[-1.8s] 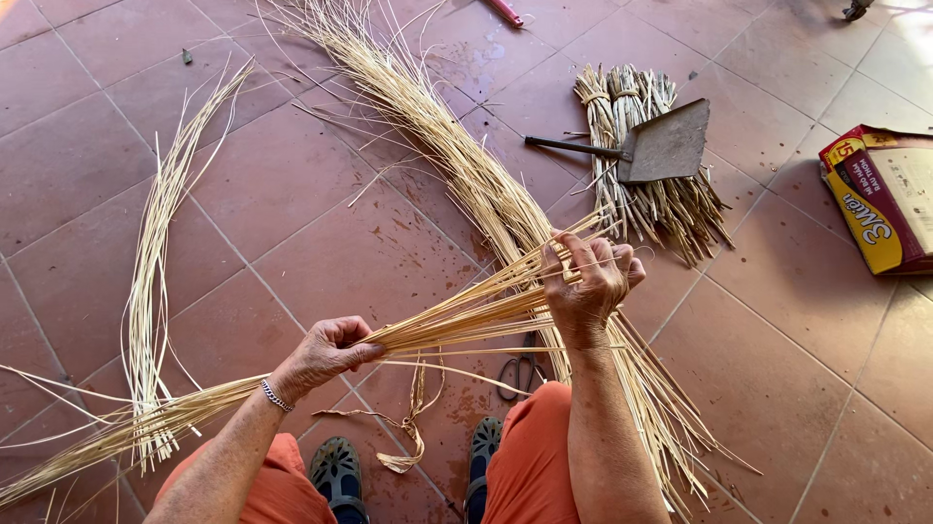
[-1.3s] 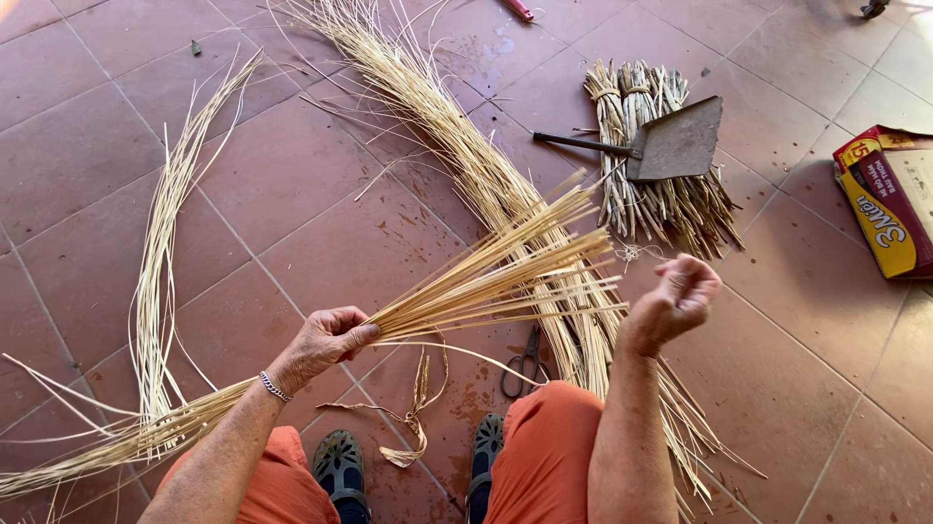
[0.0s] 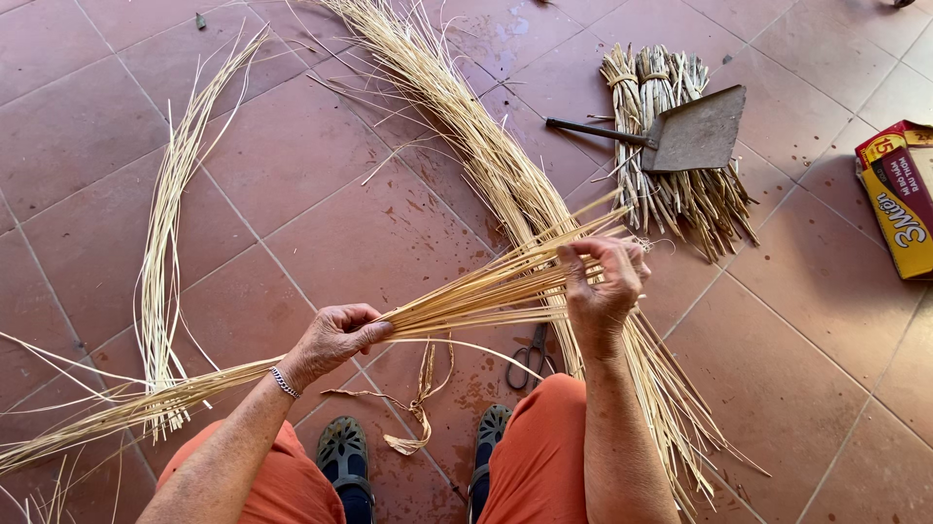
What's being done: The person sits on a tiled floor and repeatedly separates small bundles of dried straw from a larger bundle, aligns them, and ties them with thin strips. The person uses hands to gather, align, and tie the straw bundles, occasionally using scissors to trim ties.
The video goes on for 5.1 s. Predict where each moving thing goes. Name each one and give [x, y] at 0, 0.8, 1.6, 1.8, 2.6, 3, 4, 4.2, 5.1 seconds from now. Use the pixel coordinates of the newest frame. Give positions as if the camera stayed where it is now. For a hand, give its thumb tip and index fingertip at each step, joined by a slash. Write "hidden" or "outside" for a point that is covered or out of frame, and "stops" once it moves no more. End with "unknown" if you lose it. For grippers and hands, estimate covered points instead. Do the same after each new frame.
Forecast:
small bundle of golden straw strips: [357, 335] [354, 335] [322, 310] [328, 317] [340, 313] [340, 318] [341, 308] [317, 314] [341, 238]
left hand: [386, 328]/[388, 330] [380, 321]/[378, 339] [368, 289]/[360, 288] [383, 292]/[375, 288] [381, 282]/[385, 300] [381, 286]/[386, 300] [396, 278]/[394, 279] [412, 293]/[400, 282] [402, 283]/[402, 271]
right hand: [565, 244]/[575, 250] [617, 250]/[632, 239] [655, 261]/[659, 248] [497, 305]/[485, 300] [448, 279]/[446, 266] [449, 284]/[447, 273] [435, 303]/[419, 300] [402, 325]/[405, 270] [448, 258]/[456, 258]

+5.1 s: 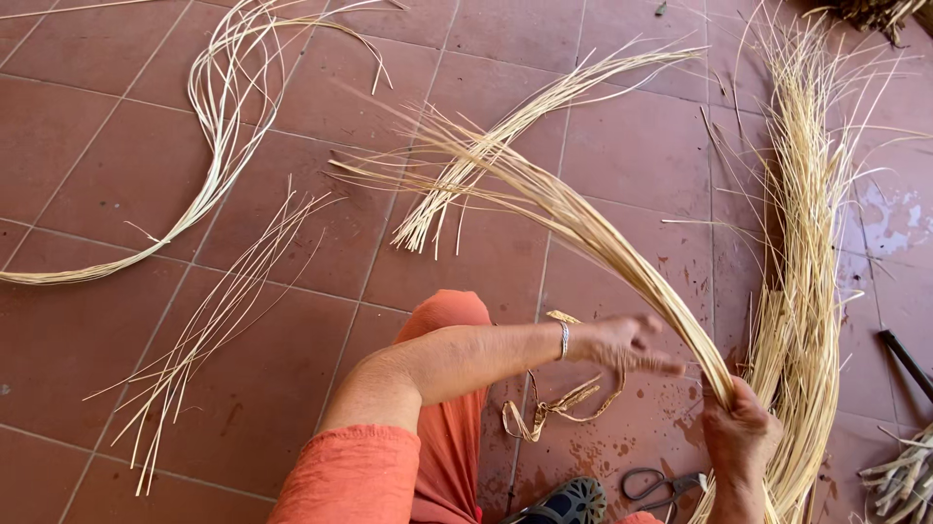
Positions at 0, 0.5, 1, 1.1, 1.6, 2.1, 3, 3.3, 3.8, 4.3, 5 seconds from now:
small bundle of golden straw strips: [634, 269] [619, 250] [618, 268] [621, 268] [659, 296] [668, 285] [699, 281] [654, 253] [684, 262] [755, 281] [789, 268]
single thin straw strand: hidden hidden hidden hidden hidden hidden hidden hidden hidden [671, 368] [303, 202]
left hand: [675, 369]/[658, 346] [607, 200]/[613, 197] [635, 240]/[648, 245] [638, 241]/[650, 246] [645, 329]/[616, 335] [673, 351]/[681, 333] [669, 300]/[663, 262] [656, 249]/[656, 239] [664, 318]/[658, 316] [592, 315]/[597, 315] [235, 248]/[239, 249]
right hand: [707, 378]/[711, 384] [689, 396]/[725, 376] [645, 402]/[678, 354] [648, 400]/[656, 359] [676, 387]/[659, 386] [676, 381]/[674, 382] [695, 392]/[704, 394] [682, 396]/[692, 401] [706, 398]/[708, 400] [739, 391]/[733, 385] [775, 370]/[763, 374]

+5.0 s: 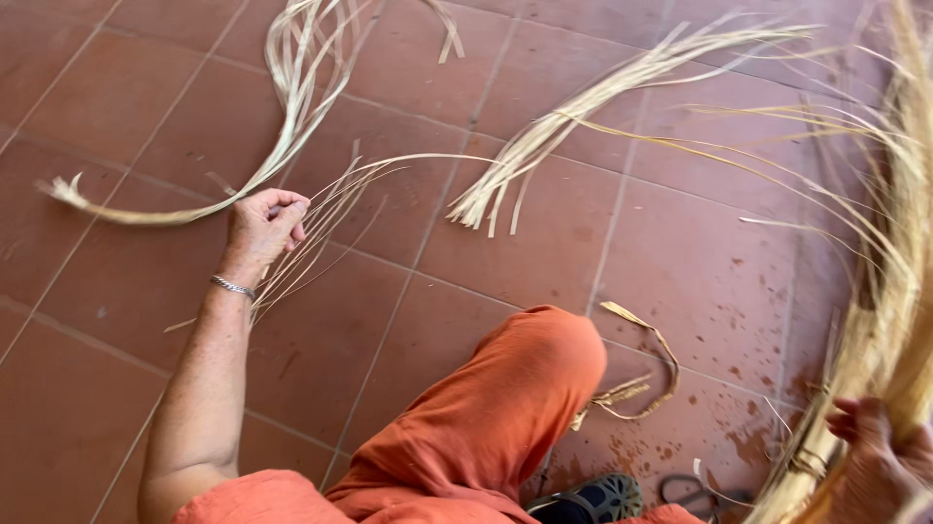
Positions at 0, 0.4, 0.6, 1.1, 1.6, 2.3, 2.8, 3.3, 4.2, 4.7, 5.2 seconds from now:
small bundle of golden straw strips: [911, 291] [898, 309] [890, 319] [866, 313] [798, 257] [765, 240] [749, 217] [737, 213] [715, 221] [724, 243] outside
single thin straw strand: [372, 164] [278, 251] hidden hidden hidden hidden hidden hidden hidden hidden hidden
left hand: [305, 204]/[308, 205] [252, 300]/[256, 305] [255, 308]/[224, 296] [372, 281]/[369, 254] [821, 287]/[780, 243] [791, 201]/[787, 188] [734, 152]/[740, 141] [693, 142]/[710, 118] [649, 123]/[636, 85] [637, 111]/[610, 90] [673, 191]/[648, 170]
right hand: [871, 404]/[854, 406] [859, 364]/[836, 368] [869, 390]/[855, 386] [836, 419]/[838, 423] [788, 411]/[799, 421] [826, 430]/[824, 422] [869, 475]/[887, 470] [892, 501]/[899, 499] outside outside outside

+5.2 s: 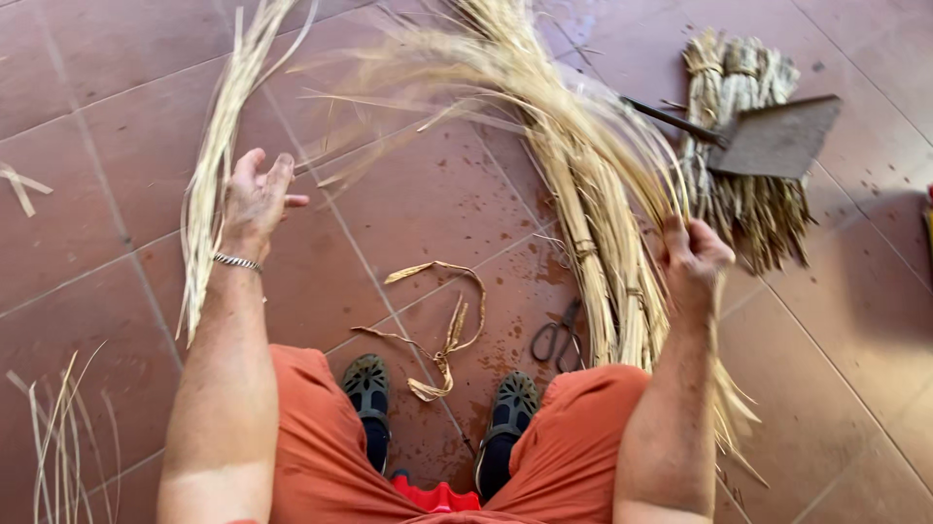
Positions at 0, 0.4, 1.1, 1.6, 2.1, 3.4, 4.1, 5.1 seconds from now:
small bundle of golden straw strips: [612, 138] [707, 88] [737, 168] [755, 202] [758, 207] [752, 220] [746, 217] [746, 215]
left hand: [288, 156]/[268, 153] [499, 254]/[490, 191] [474, 279]/[481, 281] [472, 287]/[480, 284] [461, 285]/[464, 285] [434, 277]/[447, 274] [442, 275]/[450, 270] [439, 272]/[446, 265]
right hand: [673, 214]/[662, 235] [704, 101]/[690, 87] [761, 159]/[757, 143] [787, 172]/[793, 164] [797, 172]/[799, 168] [787, 187]/[790, 214] stops

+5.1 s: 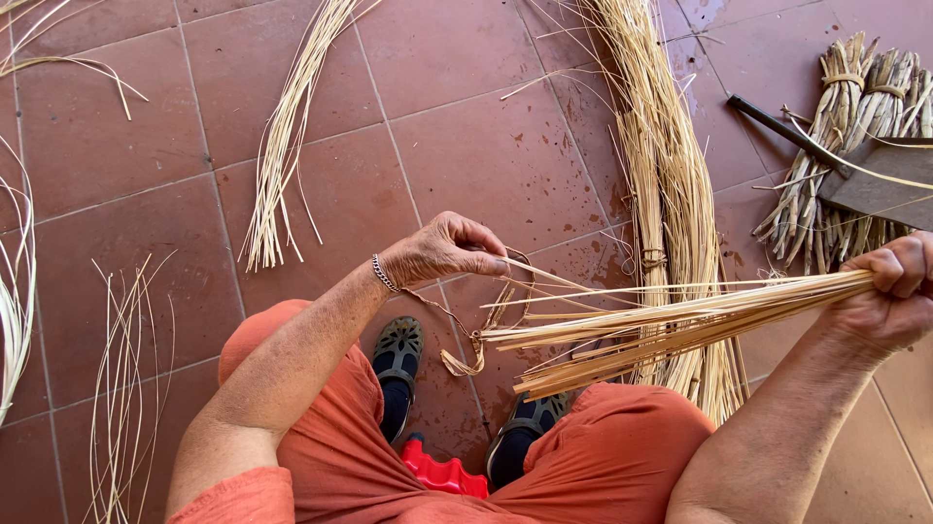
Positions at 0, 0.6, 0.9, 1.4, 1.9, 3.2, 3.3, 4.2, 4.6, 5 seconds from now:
small bundle of golden straw strips: [867, 279] [890, 291] [893, 294] [866, 270] [860, 264] [668, 212] [648, 218] [441, 5] [303, 22] [308, 67]
single thin straw strand: [583, 288] [532, 272] [370, 196] hidden hidden hidden hidden hidden hidden hidden
left hand: [495, 270]/[503, 263] [439, 244]/[430, 247] [349, 203]/[350, 193] [479, 238]/[483, 204] [534, 294]/[533, 302] [509, 283]/[498, 261] [470, 267]/[458, 254] [322, 265]/[327, 272] [305, 164]/[314, 181] [312, 193]/[312, 190]
right hand: outside/[929, 285] outside outside outside outside [780, 183]/[768, 180] [785, 172]/[777, 177] outside [442, 130]/[435, 127] [481, 232]/[478, 235]

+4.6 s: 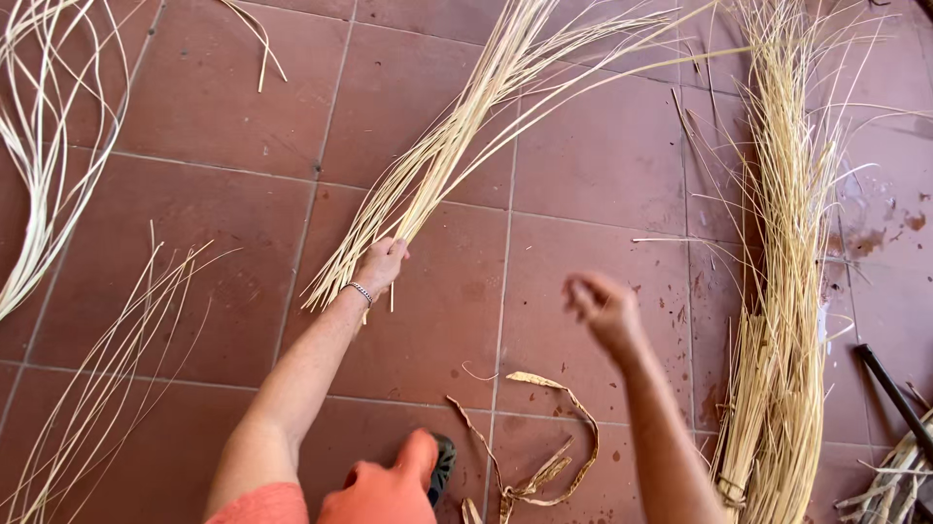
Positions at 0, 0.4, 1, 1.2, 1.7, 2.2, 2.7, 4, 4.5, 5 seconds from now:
small bundle of golden straw strips: [478, 102] [455, 137] [448, 168] [448, 176] [448, 176] [448, 176] [452, 169] [549, 256] outside outside
left hand: [407, 238]/[406, 255] [395, 260]/[396, 255] [401, 261]/[390, 239] [366, 273]/[359, 270] [345, 315]/[338, 319] [359, 297]/[353, 285] [402, 293]/[389, 279] [377, 310]/[368, 277] [468, 357]/[477, 326] outside/[543, 484]
right hand: [575, 289]/[568, 279] [548, 380]/[540, 377] [506, 387]/[499, 384] [501, 391]/[494, 387] [474, 376]/[469, 373] [478, 375]/[472, 373] [455, 365]/[450, 363] outside outside outside

